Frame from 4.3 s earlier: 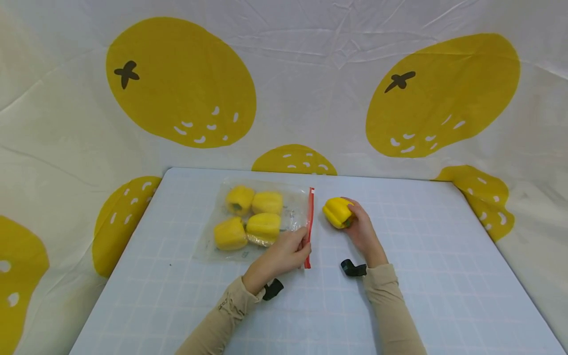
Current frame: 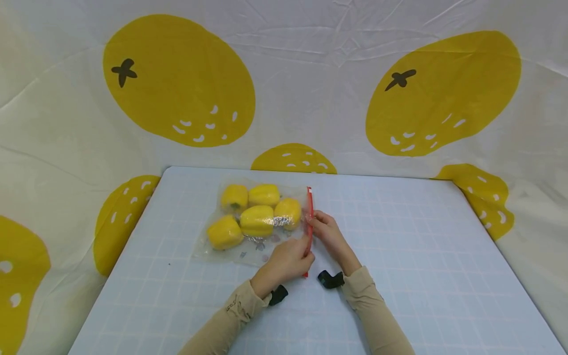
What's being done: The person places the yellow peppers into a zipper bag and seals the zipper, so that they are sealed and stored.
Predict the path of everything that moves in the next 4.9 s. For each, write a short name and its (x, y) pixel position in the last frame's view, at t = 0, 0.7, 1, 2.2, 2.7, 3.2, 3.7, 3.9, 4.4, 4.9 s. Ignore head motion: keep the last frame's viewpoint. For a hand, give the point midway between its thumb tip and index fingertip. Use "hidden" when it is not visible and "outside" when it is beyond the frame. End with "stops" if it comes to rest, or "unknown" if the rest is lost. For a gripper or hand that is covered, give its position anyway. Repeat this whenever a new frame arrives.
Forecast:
yellow bell pepper: (288, 213) (288, 220) (287, 218) (292, 234) (278, 243) (274, 244) (265, 242) stops
right hand: (306, 220) (310, 219) (304, 223) (301, 235) (296, 242) (296, 238) (294, 241) (293, 242) (291, 243) (296, 234)

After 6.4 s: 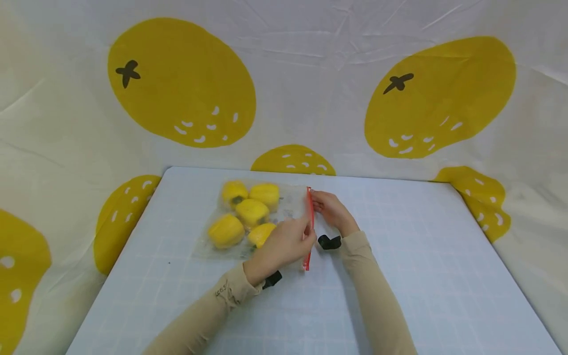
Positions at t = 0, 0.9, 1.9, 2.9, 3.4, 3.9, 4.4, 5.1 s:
left hand: (310, 234) (307, 177) (303, 189) (307, 189) (306, 190) (300, 186) (298, 183) (296, 182)
right hand: (308, 194) (306, 197) (307, 194) (307, 192) (307, 194) (306, 203) (306, 221) (307, 251)

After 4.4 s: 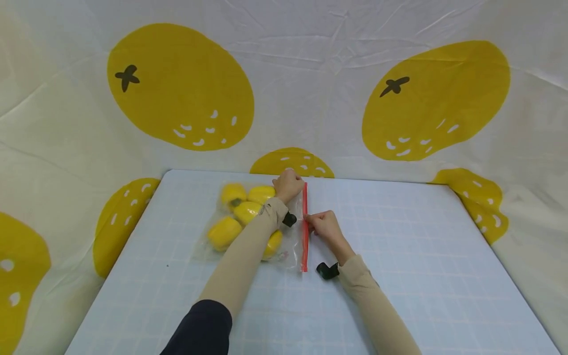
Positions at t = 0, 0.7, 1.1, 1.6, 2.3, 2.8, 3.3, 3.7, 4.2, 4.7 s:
clear zipper bag with red seal: (255, 224) (255, 224) (256, 224) (255, 225) (256, 225) (256, 225) (256, 226) (257, 225) (262, 227) (287, 227)
yellow bell pepper: (272, 244) (272, 244) (272, 244) (272, 244) (272, 244) (272, 244) (272, 244) (272, 244) (272, 244) (298, 244)
left hand: (296, 186) (294, 184) (294, 185) (303, 186) (304, 185) (302, 182) (265, 166) (229, 178) (232, 184) (252, 186)
right hand: (305, 223) (306, 253) (306, 256) (305, 258) (308, 276) (306, 276) (305, 277) (305, 274) (315, 275) (343, 276)

